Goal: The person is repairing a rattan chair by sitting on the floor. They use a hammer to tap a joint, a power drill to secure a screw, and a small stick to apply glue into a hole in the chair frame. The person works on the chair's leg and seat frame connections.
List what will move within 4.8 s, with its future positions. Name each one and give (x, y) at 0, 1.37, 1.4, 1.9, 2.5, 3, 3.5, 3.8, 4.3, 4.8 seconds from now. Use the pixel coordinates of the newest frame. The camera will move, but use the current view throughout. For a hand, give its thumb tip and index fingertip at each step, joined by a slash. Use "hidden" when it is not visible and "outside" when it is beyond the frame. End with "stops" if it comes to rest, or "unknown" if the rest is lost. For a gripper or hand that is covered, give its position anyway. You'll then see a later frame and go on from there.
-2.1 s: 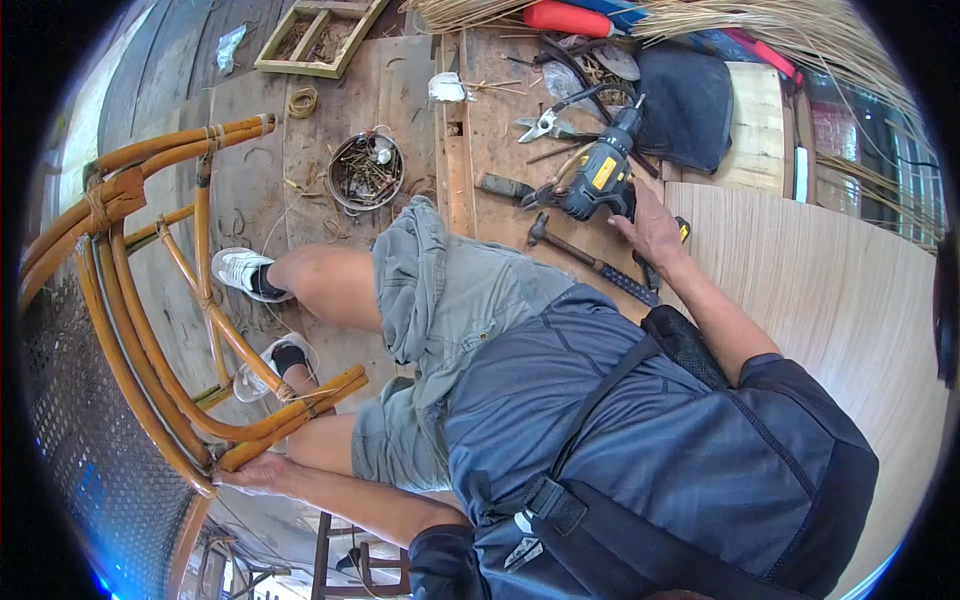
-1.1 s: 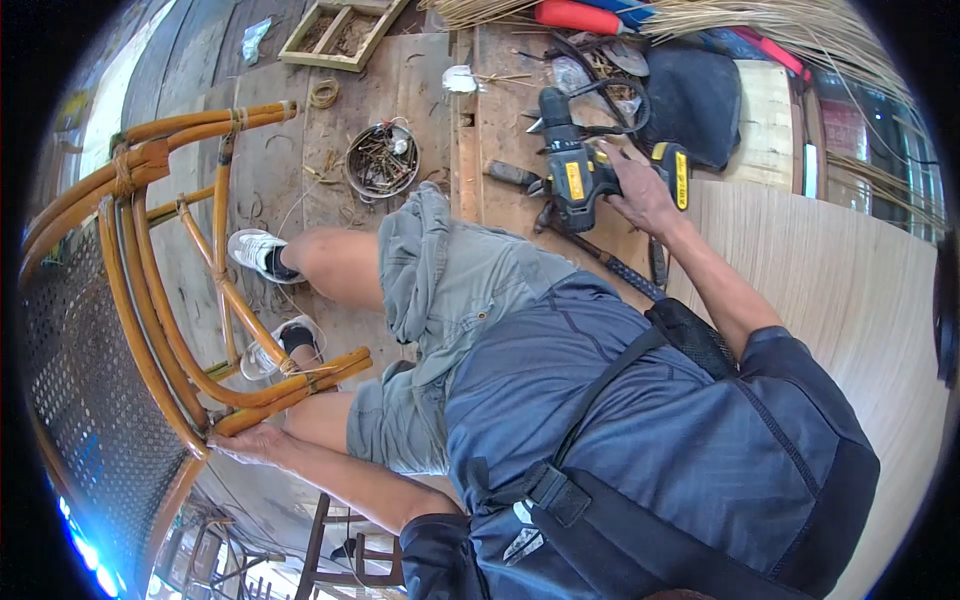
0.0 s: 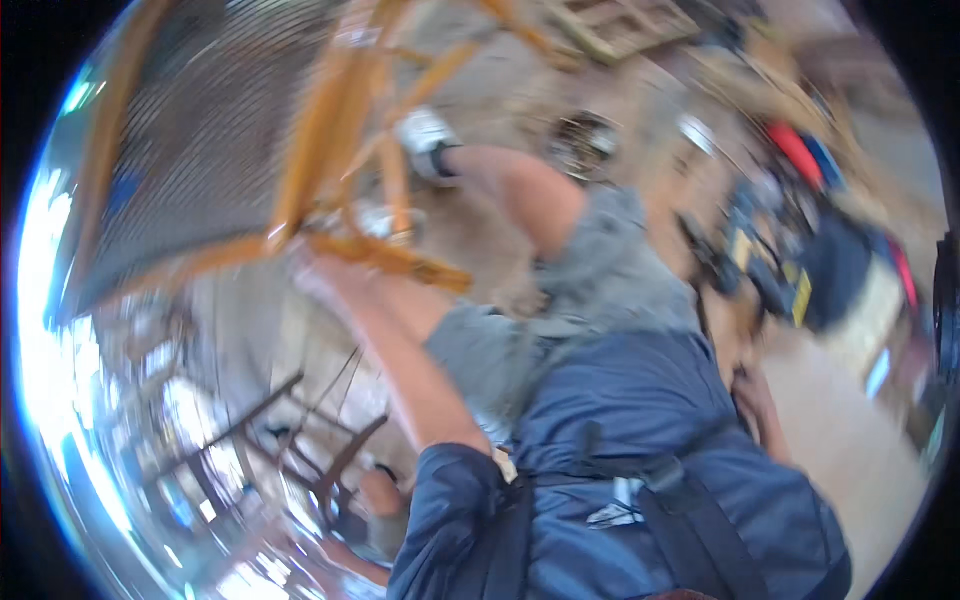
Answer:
rattan chair with woven cane panels: (293, 142) (308, 113) (298, 132) (322, 116) (300, 139) (293, 147) (290, 171) (304, 170) (293, 133) (266, 154)
knife with dark wrapped handle: hidden (758, 316) (756, 308) (753, 299) (575, 165) (570, 158) (578, 151) (578, 142) (536, 154) (461, 219)
left hand: (308, 239)/(310, 234) (290, 255)/(285, 226) (304, 251)/(293, 233) (299, 258)/(305, 240) (306, 258)/(300, 253) (307, 256)/(297, 252) (299, 271)/(298, 259) (298, 275)/(296, 263) (298, 246)/(296, 239) (302, 219)/(304, 217)
right hand: (732, 373)/(732, 356) (745, 326)/(755, 324) (742, 323)/(751, 322) (753, 321)/(753, 312) (594, 198)/(595, 198) (593, 190)/(599, 194) (595, 192)/(600, 195) (599, 181)/(598, 182) (585, 162)/(580, 163) (544, 159)/(547, 163)

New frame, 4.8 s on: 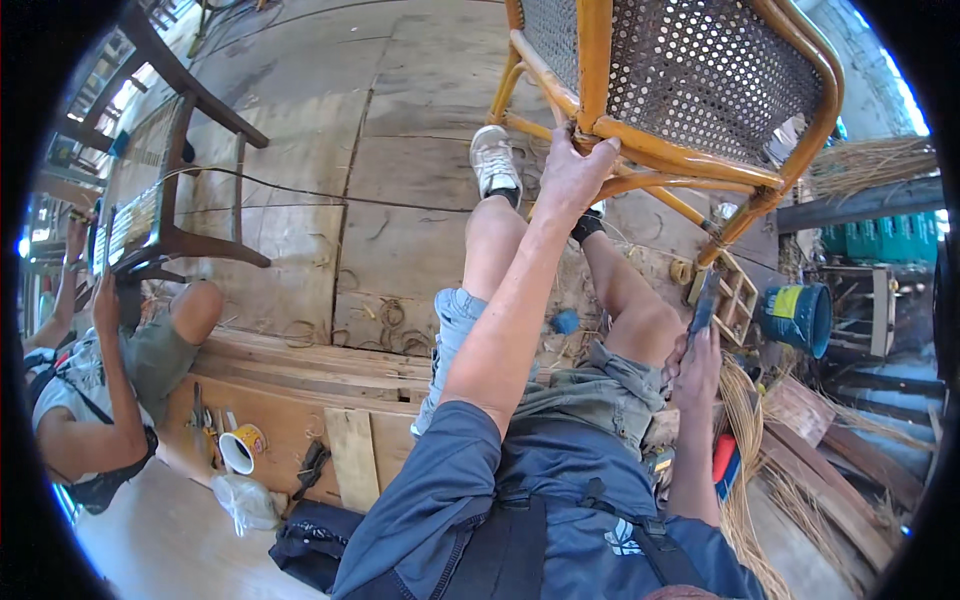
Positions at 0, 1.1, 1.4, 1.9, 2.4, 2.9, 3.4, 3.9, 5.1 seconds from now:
rattan chair with woven cane panels: (667, 105) (665, 117) (663, 126) (655, 128) (650, 121) (662, 118) (665, 118) (652, 121) (640, 120)
knife with dark wrapped handle: (702, 312) (636, 176) (637, 177) (642, 174) (650, 168) (649, 171) (642, 169) (639, 166) (642, 161)
left hand: (610, 142)/(579, 129) (615, 141)/(585, 129) (616, 141)/(582, 128) (604, 165)/(590, 138) (603, 166)/(590, 142) (610, 156)/(582, 144) (610, 155)/(580, 141) (604, 166)/(591, 144) (606, 161)/(600, 143)
right hand: (703, 329)/(694, 329) (628, 193)/(642, 188) (627, 192)/(645, 192) (639, 197)/(658, 190) (652, 191)/(670, 184) (643, 188)/(663, 187) (640, 185)/(653, 177) (643, 185)/(653, 189) (631, 180)/(649, 194)

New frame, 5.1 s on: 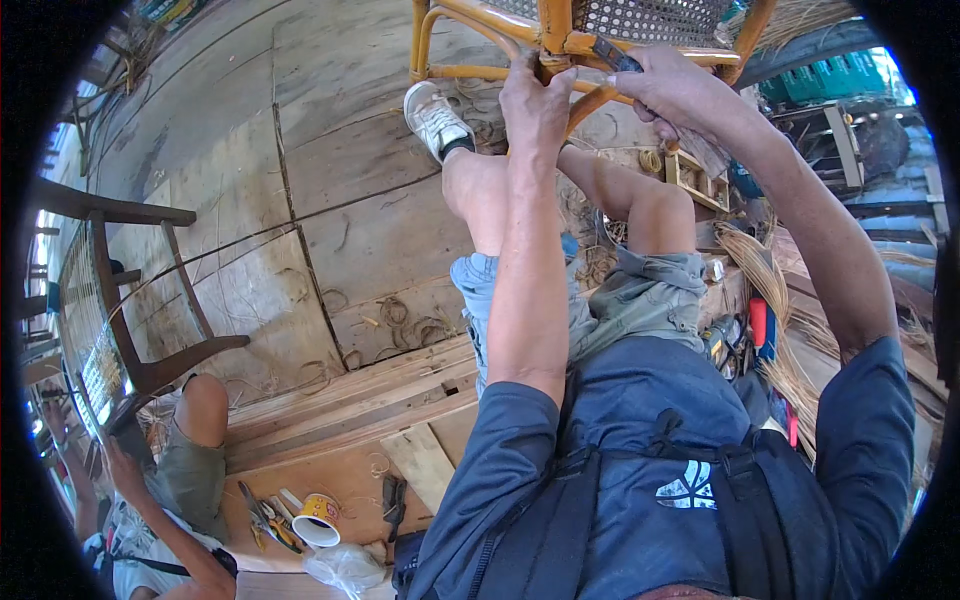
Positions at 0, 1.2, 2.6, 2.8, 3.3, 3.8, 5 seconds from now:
rattan chair with woven cane panels: (593, 22) (606, 32) (561, 45) (566, 41) (573, 37) (606, 50) (624, 59)
knife with dark wrapped handle: (619, 60) (623, 65) (607, 52) (607, 44) (607, 49) (703, 114) (647, 262)
left hand: (572, 71)/(557, 56) (577, 58)/(550, 65) (582, 42)/(574, 42) (584, 42)/(577, 41) (584, 49)/(557, 54) (579, 55)/(550, 58) (579, 61)/(544, 49)
right hand: (616, 81)/(636, 91) (620, 85)/(632, 79) (634, 78)/(652, 84) (635, 90)/(651, 80) (638, 79)/(651, 81) (699, 142)/(700, 125) (644, 269)/(646, 272)

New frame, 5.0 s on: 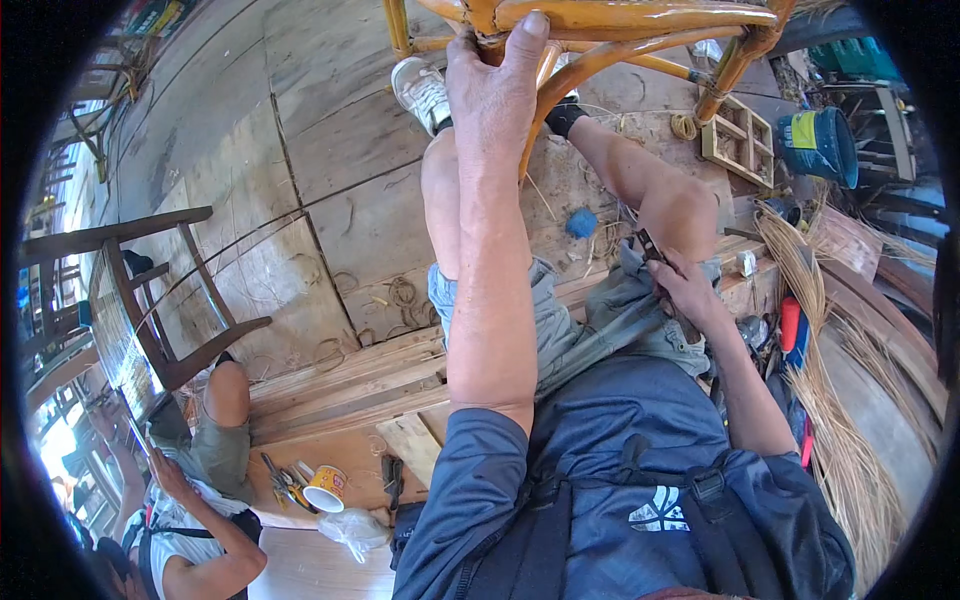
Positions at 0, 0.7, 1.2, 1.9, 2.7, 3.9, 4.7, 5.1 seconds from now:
rattan chair with woven cane panels: (600, 21) (580, 19) (538, 31) outside (616, 10) outside stops
grey and yellow cordless drill: (750, 336) (750, 336) (750, 336) (721, 352) (763, 364) (690, 289) (636, 278) (620, 270)
knife with dark wrapped handle: (655, 261) (615, 112) (747, 249) hidden hidden hidden hidden hidden
left hand: (534, 32)/(497, 20) (504, 25)/(503, 29) (487, 17)/(478, 29) (456, 24)/(439, 30) (534, 109)/(478, 85) (618, 247)/(706, 243) (556, 211)/(635, 168) (534, 190)/(615, 163)
right hand: (650, 271)/(654, 272) (610, 136)/(610, 121) (732, 257)/(745, 250) (692, 402)/(715, 387) (736, 382)/(747, 377) (661, 350)/(666, 269) (625, 351)/(655, 214) (614, 350)/(661, 199)

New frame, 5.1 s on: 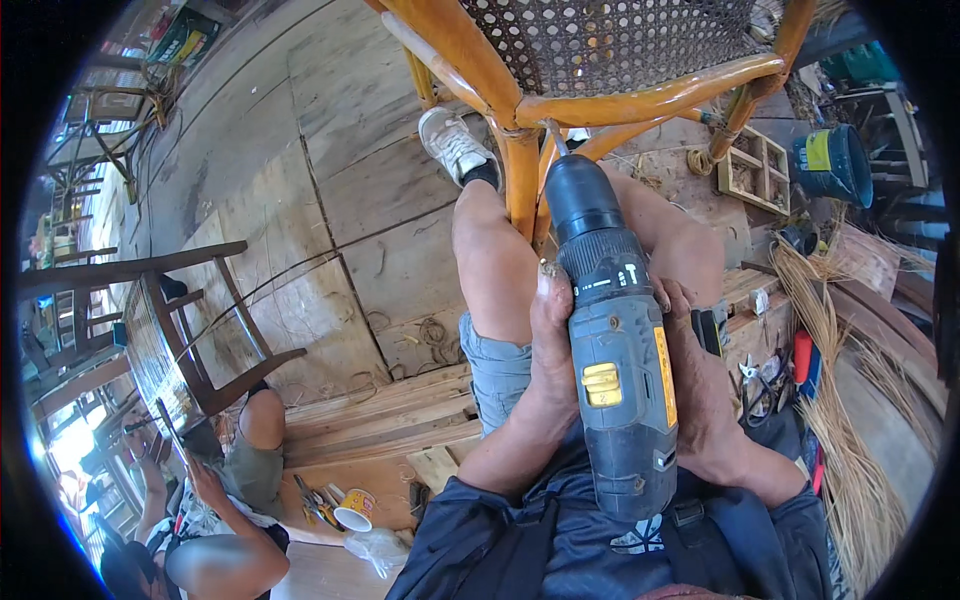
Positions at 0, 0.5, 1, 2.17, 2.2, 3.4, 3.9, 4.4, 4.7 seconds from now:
rattan chair with woven cane panels: (600, 72) (600, 72) (600, 72) (600, 72) (600, 72) (591, 38) (581, 45) (583, 55) (578, 61)
grey and yellow cordless drill: (612, 352) (600, 348) (600, 344) (606, 329) (605, 324) (626, 320) (633, 334) (630, 338) (617, 338)
left hand: (544, 285)/(620, 241) (521, 278)/(639, 249) (503, 276)/(651, 273) (509, 260)/(646, 245) (520, 259)/(645, 239) (530, 134)/(522, 133) (486, 129)/(535, 135) (481, 117)/(548, 122) (484, 110)/(549, 116)
right hand: (611, 409)/(659, 278) (607, 418)/(663, 283) (606, 409)/(665, 273) (614, 404)/(663, 276) (614, 405)/(663, 273) (661, 353)/(653, 313) (642, 394)/(651, 322) (604, 439)/(647, 331) (594, 413)/(642, 337)

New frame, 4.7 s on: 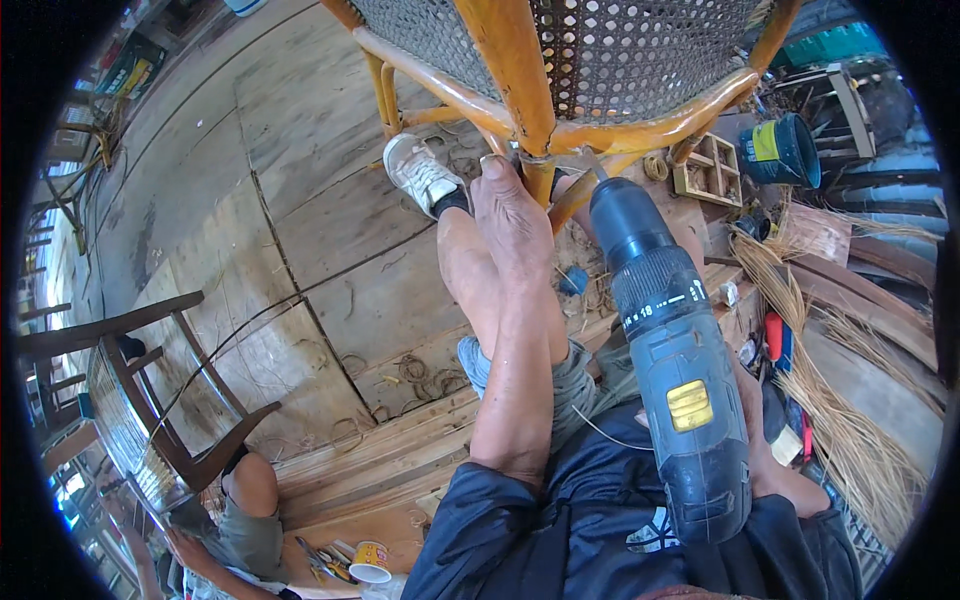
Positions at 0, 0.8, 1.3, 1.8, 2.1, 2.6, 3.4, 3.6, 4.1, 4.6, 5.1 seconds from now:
rattan chair with woven cane panels: (585, 87) (566, 87) (582, 85) (584, 84) (585, 85) (607, 86) (541, 80) (520, 79) (488, 68) (510, 62) (495, 65)
grey and yellow cordless drill: (677, 364) (672, 371) (679, 368) (678, 366) (679, 366) (678, 363) (667, 370) (660, 380) (670, 372) (667, 374) (673, 368)
left hand: (522, 142)/(574, 148) (484, 142)/(532, 148) (496, 139)/(544, 148) (516, 138)/(561, 147) (532, 152)/(584, 158) (520, 147)/(560, 150) (498, 167)/(506, 171) (474, 180)/(482, 182) (468, 196)/(474, 199) (483, 177)/(480, 191) (483, 190)/(473, 192)
right hand: (645, 432)/(675, 355) (642, 432)/(676, 357) (644, 423)/(674, 369) (643, 421)/(675, 361) (652, 422)/(669, 362) (674, 415)/(670, 349) (684, 405)/(679, 332) (678, 415)/(672, 339) (690, 401)/(678, 332) stops

